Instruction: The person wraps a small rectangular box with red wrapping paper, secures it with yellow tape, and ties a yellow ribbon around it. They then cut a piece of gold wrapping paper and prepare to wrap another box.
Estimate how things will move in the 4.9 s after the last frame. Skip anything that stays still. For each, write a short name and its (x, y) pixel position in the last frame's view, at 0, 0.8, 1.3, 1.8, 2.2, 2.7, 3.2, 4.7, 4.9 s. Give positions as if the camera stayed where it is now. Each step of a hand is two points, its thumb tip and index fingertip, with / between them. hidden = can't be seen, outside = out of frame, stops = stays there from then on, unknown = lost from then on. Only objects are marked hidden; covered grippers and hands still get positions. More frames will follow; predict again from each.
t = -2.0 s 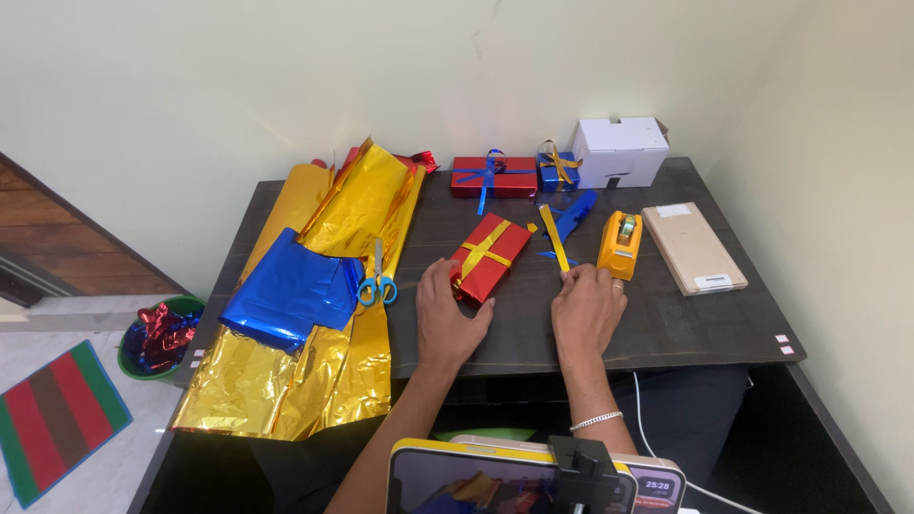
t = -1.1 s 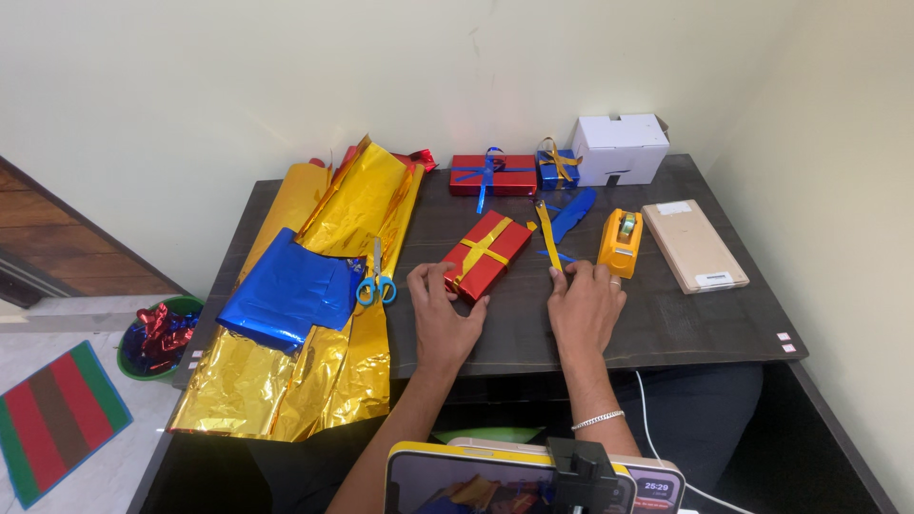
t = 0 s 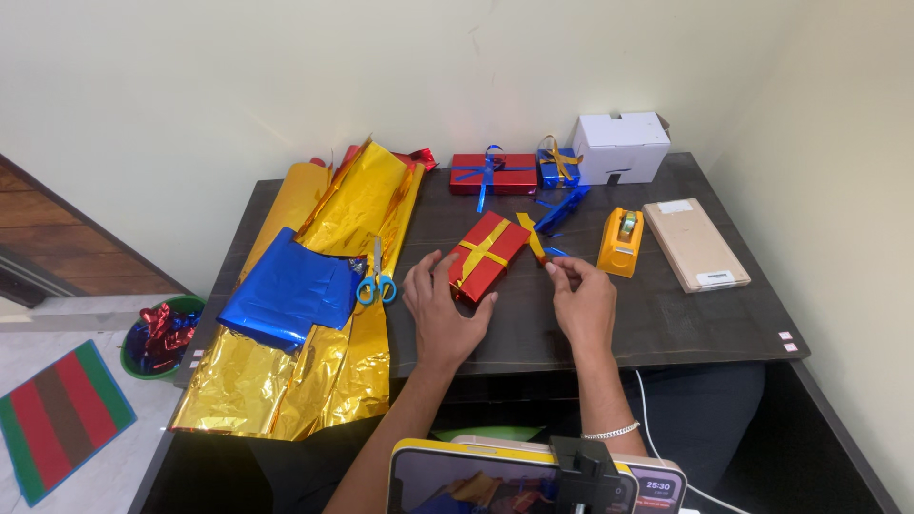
gold ribbon strip: (533, 238) (486, 312) (496, 262) (488, 270) (484, 286) (498, 275) (497, 275) (493, 282) (494, 286)
left hand: (490, 300)/(455, 256) (502, 289)/(495, 265) (483, 265)/(484, 265) (483, 264)/(482, 263) (480, 261)/(488, 264) (489, 286)/(481, 264) (486, 280)/(486, 270) (488, 287)/(482, 273) (489, 290)/(483, 274)
right hand: (551, 266)/(557, 262) (528, 254)/(523, 247) (511, 272)/(509, 258) (494, 286)/(493, 268) (487, 286)/(486, 279) (507, 277)/(504, 270) (501, 283)/(495, 272) stops

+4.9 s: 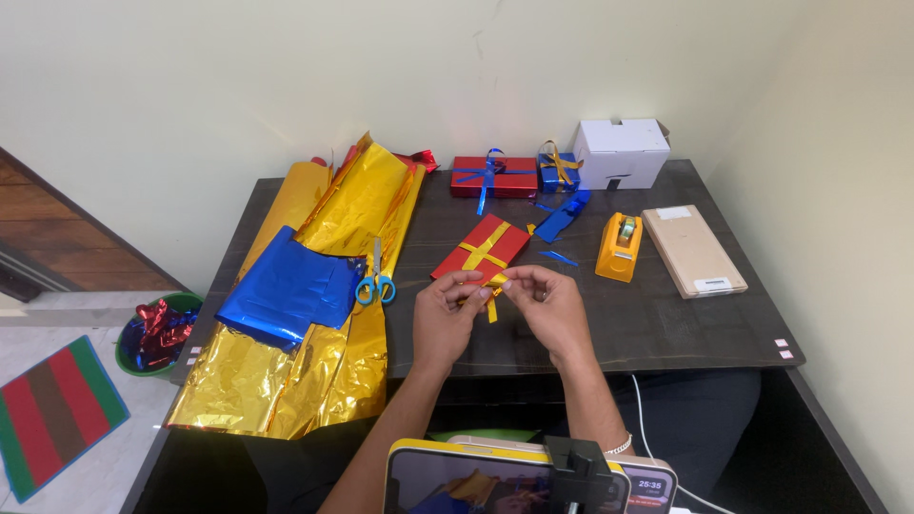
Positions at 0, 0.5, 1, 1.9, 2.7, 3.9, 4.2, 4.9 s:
gold ribbon strip: (494, 287) (493, 291) (492, 296) (495, 290) (481, 280) (480, 259) stops
left hand: (489, 291)/(483, 275) (488, 291)/(484, 276) (483, 291)/(479, 278) (490, 297)/(482, 277) (482, 284)/(472, 267) stops
right hand: (505, 286)/(502, 276) (504, 294)/(500, 278) (488, 301)/(490, 281) (510, 277)/(499, 275) (489, 292)/(487, 285) (493, 256)/(495, 256) stops

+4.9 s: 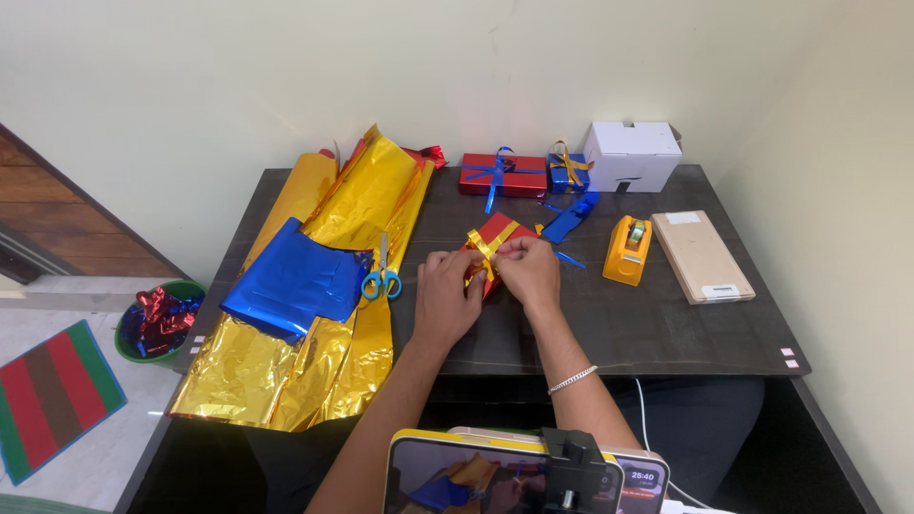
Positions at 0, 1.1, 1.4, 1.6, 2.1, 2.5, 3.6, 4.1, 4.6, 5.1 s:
right hand: (497, 258)/(504, 254) (500, 254)/(504, 252) (494, 255)/(500, 254) (496, 258)/(502, 256) (497, 258)/(503, 252) (494, 260)/(495, 253) (505, 266)/(508, 243) (519, 266)/(523, 249) (492, 283)/(493, 266) (494, 272)/(494, 263)

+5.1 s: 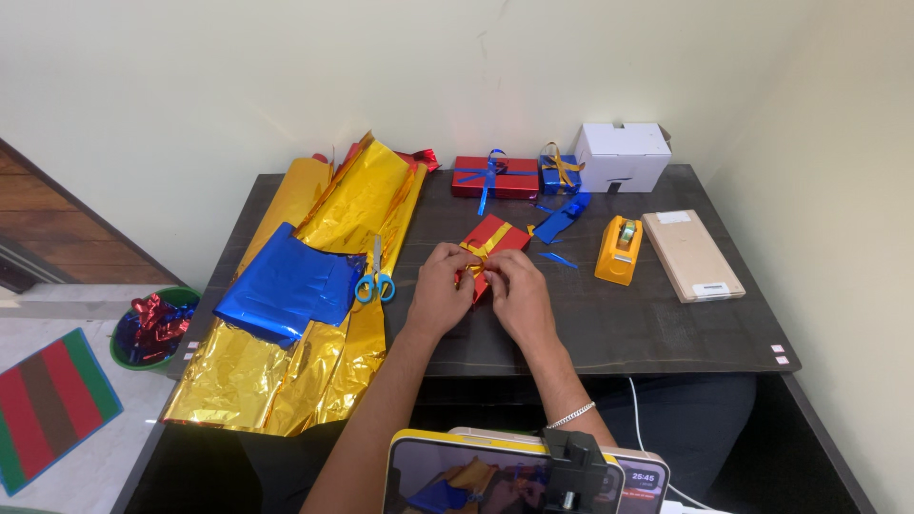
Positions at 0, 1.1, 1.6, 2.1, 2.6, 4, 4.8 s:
right hand: (489, 272)/(489, 264) (487, 265)/(493, 249) (490, 267)/(492, 252) (488, 271)/(492, 255) (556, 253)/(564, 246) (630, 242)/(623, 254) (621, 251)/(650, 247)

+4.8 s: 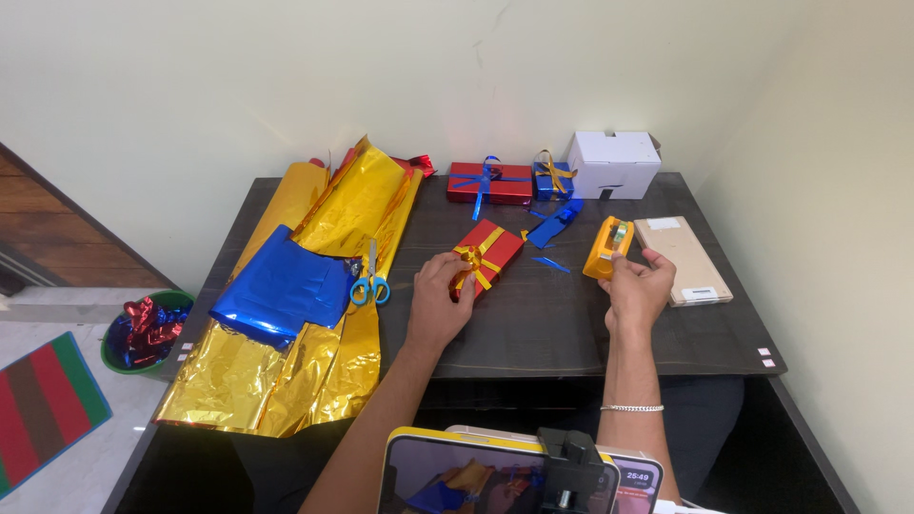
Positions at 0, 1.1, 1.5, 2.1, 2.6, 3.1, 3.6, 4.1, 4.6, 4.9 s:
yellow tape dispenser: (608, 247) (600, 244) (594, 241) (583, 244) stops
right hand: (616, 255)/(645, 251) (609, 268)/(630, 261) (609, 265)/(632, 257) (620, 263)/(638, 255) (613, 269)/(635, 265) (609, 267)/(634, 263) (582, 272)/(600, 253) (482, 269)/(488, 237) (483, 269)/(479, 240) (481, 271)/(479, 241)

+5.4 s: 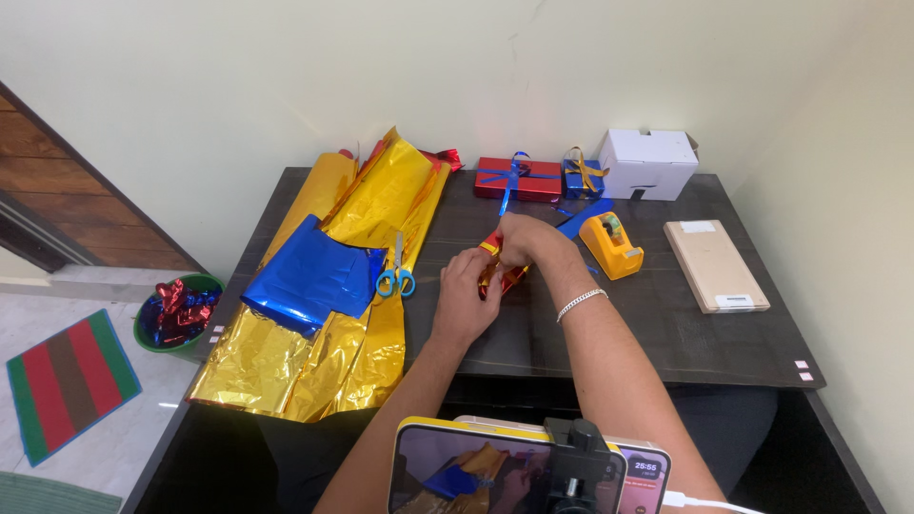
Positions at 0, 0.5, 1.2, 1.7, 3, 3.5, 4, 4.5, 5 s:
red gift box with gold ribbon: (496, 258) (496, 258) (496, 258) (496, 258) (496, 258) (520, 257) (523, 253) (529, 207) (544, 189)
gold ribbon strip: (491, 261) (488, 254) (501, 258) (500, 260) (503, 261) (503, 261) (515, 256) (521, 217) (533, 202)
left hand: (498, 275)/(492, 261) (496, 277)/(493, 271) (494, 275)/(492, 267) (482, 281)/(492, 264) (457, 267)/(459, 251) (479, 262)/(473, 259) (482, 260)/(483, 254) (512, 254)/(497, 231) (531, 237)/(517, 222)
right hand: (506, 273)/(507, 250) (507, 266)/(514, 234) (526, 261)/(530, 243) (537, 288)/(512, 265) (517, 293)/(539, 274) (514, 288)/(527, 280) (532, 283)/(529, 273) (549, 265)/(543, 263) (550, 249)/(544, 243)

